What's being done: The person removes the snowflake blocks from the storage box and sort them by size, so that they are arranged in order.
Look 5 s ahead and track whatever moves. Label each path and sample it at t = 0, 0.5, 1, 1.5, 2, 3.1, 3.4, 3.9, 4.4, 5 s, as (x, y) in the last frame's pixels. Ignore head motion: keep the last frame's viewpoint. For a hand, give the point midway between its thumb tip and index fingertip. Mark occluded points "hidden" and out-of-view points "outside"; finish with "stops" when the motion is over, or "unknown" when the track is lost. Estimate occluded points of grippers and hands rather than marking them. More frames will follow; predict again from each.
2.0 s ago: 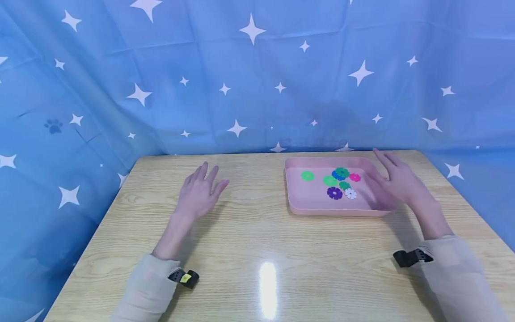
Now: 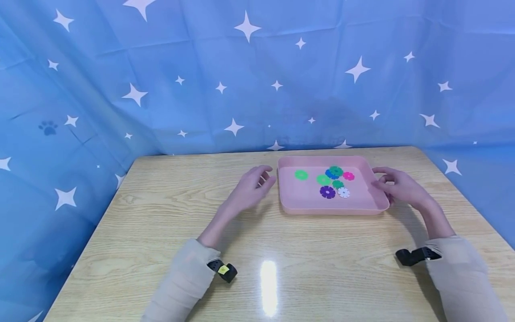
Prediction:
light green snowflake block: (302, 175) (302, 175) (302, 175) (300, 175) (306, 180) (307, 179) (298, 172) (275, 170) (262, 181) (267, 185)
left hand: (280, 174) (298, 176) (312, 178) (311, 170) (313, 178) (312, 175) (303, 168) (279, 166) (266, 178) (271, 182)

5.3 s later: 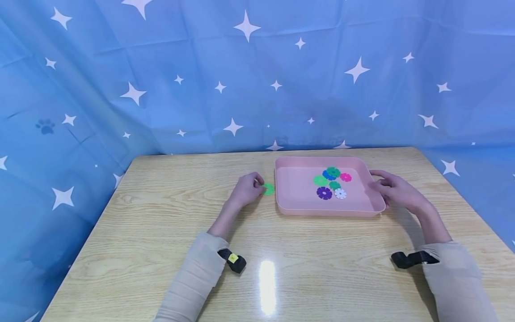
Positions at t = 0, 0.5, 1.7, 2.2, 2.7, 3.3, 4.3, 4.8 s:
purple snowflake block: (324, 192) (324, 192) (324, 192) (324, 192) (324, 192) (321, 196) (322, 188) (308, 180)
left hand: (270, 186) (269, 182) (310, 180) (329, 188) (334, 192) (329, 196) (332, 186) (316, 178)

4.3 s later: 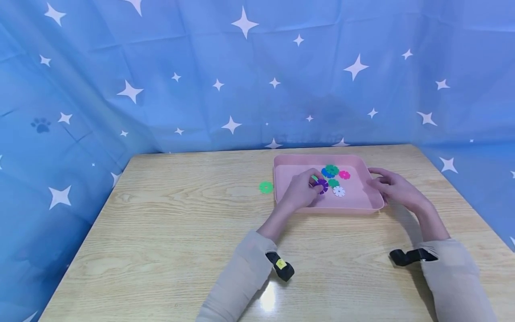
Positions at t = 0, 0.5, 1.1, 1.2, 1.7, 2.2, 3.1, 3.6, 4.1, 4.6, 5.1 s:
purple snowflake block: (321, 186) (307, 179) (275, 170) (270, 169) (251, 175) (249, 183) (252, 188) stops
left hand: (330, 184) (314, 177) (283, 166) (278, 166) (258, 173) (255, 181) (257, 185) (256, 182) (267, 174) (289, 172) (311, 176)

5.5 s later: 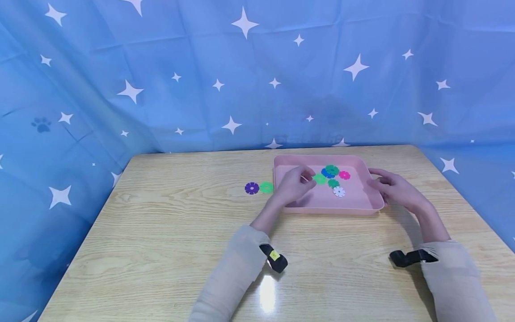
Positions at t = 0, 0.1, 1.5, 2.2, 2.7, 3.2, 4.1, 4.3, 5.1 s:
light green snowflake block: (319, 179) (319, 179) (314, 184) (303, 174) (283, 168) (260, 169) (235, 186) stops
left hand: (321, 179) (324, 180) (321, 181) (308, 169) (287, 164) (265, 165) (240, 182) (239, 184) (241, 186)

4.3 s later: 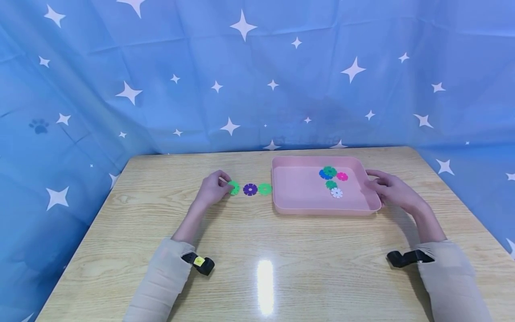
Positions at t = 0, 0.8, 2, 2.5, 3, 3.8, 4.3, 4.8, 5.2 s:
left hand: (237, 185) (239, 187) (258, 176) (286, 176) (311, 180) (334, 177) (333, 175) (330, 174) (336, 175)

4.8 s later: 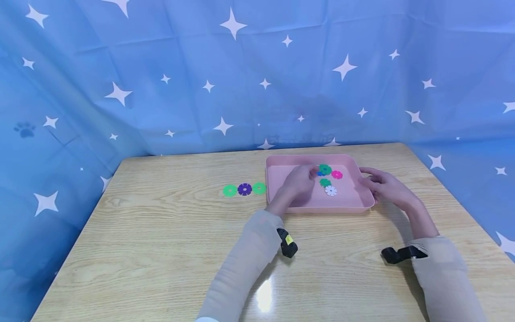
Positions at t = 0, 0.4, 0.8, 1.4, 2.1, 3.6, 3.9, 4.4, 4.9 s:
large dark green snowflake block: (324, 169) (325, 170) (319, 177) (318, 179) (308, 173) (233, 172) (221, 177) (212, 186) (213, 191)
left hand: (323, 172) (330, 173) (326, 180) (324, 178) (313, 169) (237, 169) (225, 174) (218, 183) (217, 188)

